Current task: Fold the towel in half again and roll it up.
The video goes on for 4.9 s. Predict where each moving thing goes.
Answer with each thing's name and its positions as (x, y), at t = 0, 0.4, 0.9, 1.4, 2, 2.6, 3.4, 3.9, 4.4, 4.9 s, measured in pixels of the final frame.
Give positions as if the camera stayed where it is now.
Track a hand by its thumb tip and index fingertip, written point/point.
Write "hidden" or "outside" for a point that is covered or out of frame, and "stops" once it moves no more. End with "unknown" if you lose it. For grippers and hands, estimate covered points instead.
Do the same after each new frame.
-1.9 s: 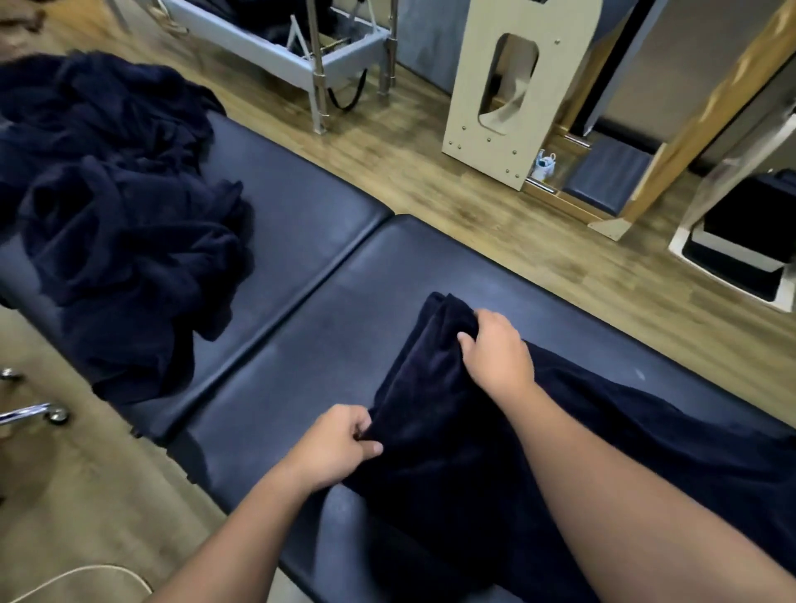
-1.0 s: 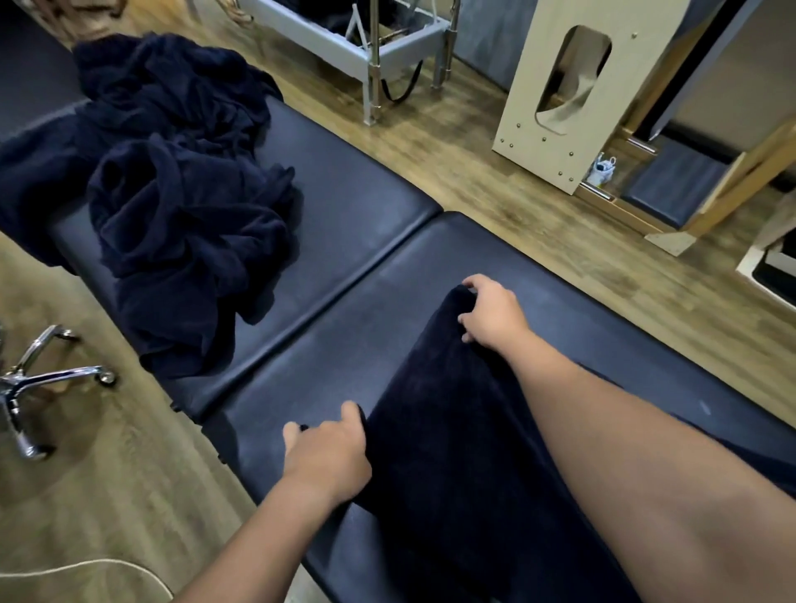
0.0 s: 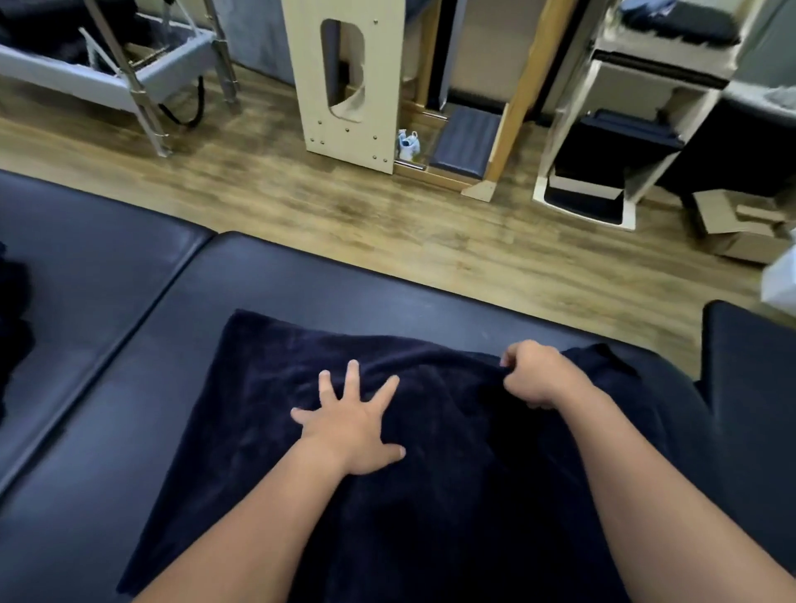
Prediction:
plain navy towel: (417, 472) (431, 462) (470, 463) (463, 466) (465, 462) (516, 473) (583, 511) (579, 509) (577, 504) (434, 454)
left hand: (404, 448)/(395, 371) (445, 408)/(441, 347) (487, 383)/(491, 367) (478, 386)/(484, 373) (514, 381)/(497, 364) (574, 382)/(573, 356) (644, 407)/(678, 392) (653, 425)/(704, 443) (654, 389)/(656, 388) (419, 326)/(435, 322)
right hand: (519, 382)/(502, 376) (571, 365)/(584, 370) (638, 402)/(647, 400) (606, 385)/(603, 371) (632, 385)/(632, 382) (677, 449)/(681, 451) outside outside (707, 599)/(710, 560) (419, 539)/(424, 484)

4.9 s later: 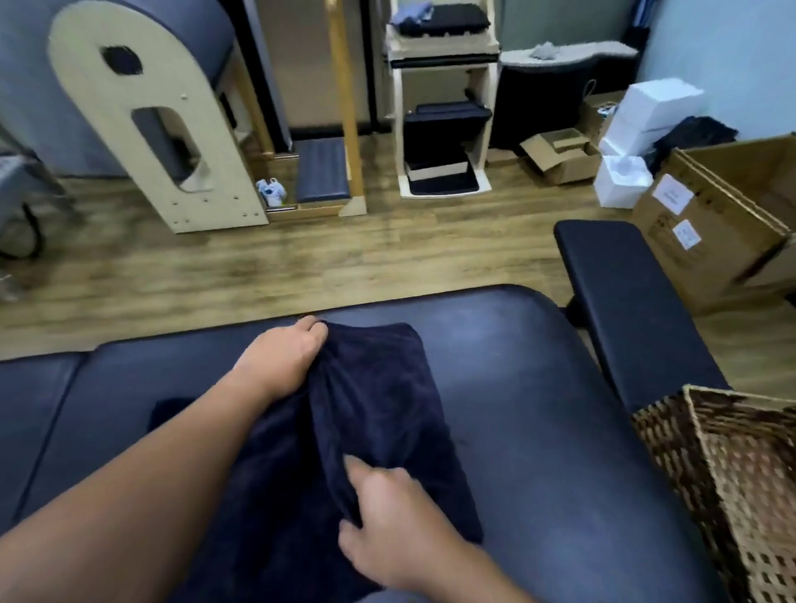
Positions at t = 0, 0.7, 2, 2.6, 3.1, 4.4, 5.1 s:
plain navy towel: (342, 448) (212, 501) (244, 506) (240, 515) (192, 594) (204, 503) (210, 500)
left hand: (296, 350)/(311, 341) (120, 482)/(140, 453) (198, 574)/(186, 522) outside outside (131, 568)/outside (130, 477)/(101, 503)
right hand: (340, 519)/(336, 475) (158, 583)/(172, 548) outside/(353, 537) outside/(356, 548) outside (306, 444)/(313, 417) (325, 457)/(349, 426)

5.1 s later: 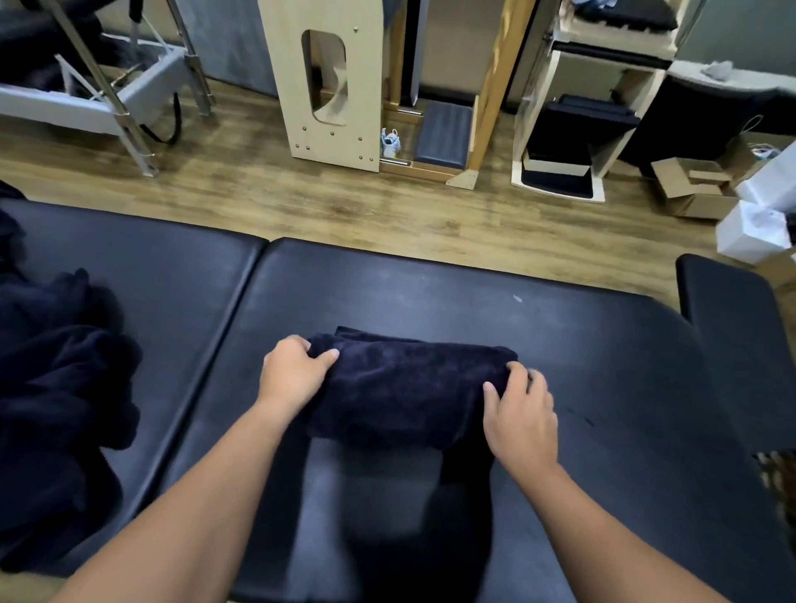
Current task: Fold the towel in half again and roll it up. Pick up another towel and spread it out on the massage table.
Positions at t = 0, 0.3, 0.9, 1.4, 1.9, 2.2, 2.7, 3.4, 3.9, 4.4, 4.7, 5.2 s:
plain navy towel: (404, 389) (400, 363) (401, 372) (351, 373) (359, 369) (411, 368) (596, 355) (627, 315) (570, 323) stops
left hand: (334, 350)/(314, 362) (313, 306)/(311, 310) (315, 402)/(292, 409) (240, 396)/(233, 390) (294, 355)/(279, 323) (343, 351)/(331, 323) (545, 388)/(511, 331) (574, 333)/(568, 289) (553, 388)/(524, 362) outside outside outside
right hand: (488, 390)/(510, 373) (493, 366)/(498, 344) (481, 392)/(494, 361) (550, 417)/(548, 410) (420, 405)/(442, 365) (480, 408)/(498, 372) (581, 391)/(635, 358) (631, 334)/(670, 302) (614, 382)/(643, 343) outside outside outside

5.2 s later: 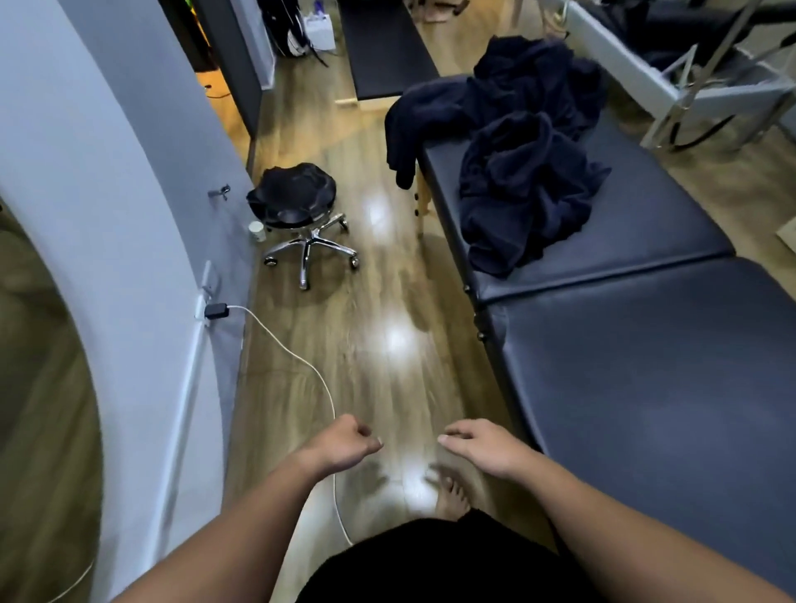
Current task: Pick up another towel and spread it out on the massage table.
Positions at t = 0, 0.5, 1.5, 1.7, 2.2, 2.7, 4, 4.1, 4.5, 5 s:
navy towel with white logo: (525, 189) (525, 189) (525, 189) (526, 194) (526, 219) (542, 230) (644, 365) (649, 371) (647, 352) (634, 336)
left hand: (381, 443)/(367, 444) (376, 368)/(369, 376) (453, 189)/(446, 194) (504, 154)/(508, 148) (551, 164)/(565, 162) (587, 172)/(593, 178) (715, 337)/(714, 334) (715, 344)/(712, 338) (641, 300)/(674, 295) (593, 244)/(571, 235)
right hand: (437, 437)/(442, 435) (433, 354)/(439, 365) (492, 209)/(516, 218) (501, 202)/(537, 210) (536, 227)/(553, 221) (541, 269)/(552, 279) (670, 487)/(692, 498) (630, 472)/(639, 488) (627, 349)/(679, 349) (555, 301)/(565, 305)

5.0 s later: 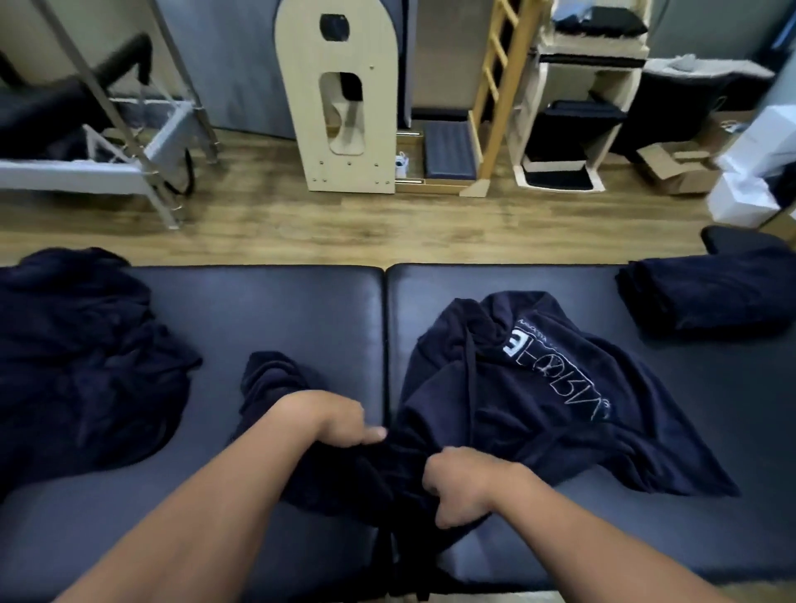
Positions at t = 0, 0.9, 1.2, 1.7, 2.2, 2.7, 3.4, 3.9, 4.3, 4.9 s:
navy towel with white logo: (466, 410) (417, 429) (415, 435) (382, 418) (232, 427) (41, 431) (166, 398) (219, 407) (222, 440) (223, 436)
left hand: (387, 437)/(346, 441) (232, 499)/(223, 482) (224, 497)/(211, 510) (223, 497)/(182, 456) (96, 464)/(46, 461) outside (107, 512)/(142, 460) (177, 546)/(216, 504) outside outside/(226, 597)
right hand: (446, 516)/(456, 507) (374, 346)/(370, 340) (329, 432)/(325, 407) (240, 468)/(259, 416) (160, 336)/(161, 323) outside/(1, 274) (229, 474)/(237, 425) (358, 485)/(374, 449) (396, 538)/(397, 498) (470, 534)/(458, 524)

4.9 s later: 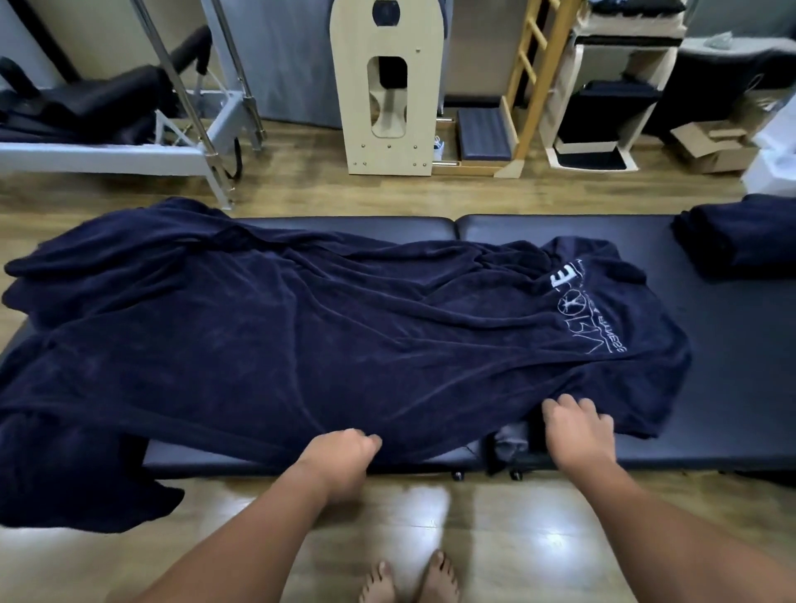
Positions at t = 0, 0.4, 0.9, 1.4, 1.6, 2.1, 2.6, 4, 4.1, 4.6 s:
navy towel with white logo: (348, 336) (353, 337) (356, 339) (357, 346) (376, 359) (421, 344) (494, 322) (507, 286) (514, 287) (537, 292)
left hand: (350, 456)/(364, 456) (376, 449)/(385, 455) (383, 456)/(388, 461) (382, 481)/(387, 485) (397, 494)/(398, 505) (488, 412)/(497, 393) (521, 267)/(516, 267) (567, 273)/(550, 223) (566, 274)/(549, 224) (631, 335)/(636, 283)
right hand: (562, 418)/(549, 413) (556, 425)/(551, 421) (576, 434)/(565, 423) (608, 462)/(595, 452) (640, 528)/(626, 524) (618, 436)/(620, 419) (608, 288)/(607, 287) (655, 316)/(672, 311) (661, 319)/(674, 317) (690, 349)/(701, 351)

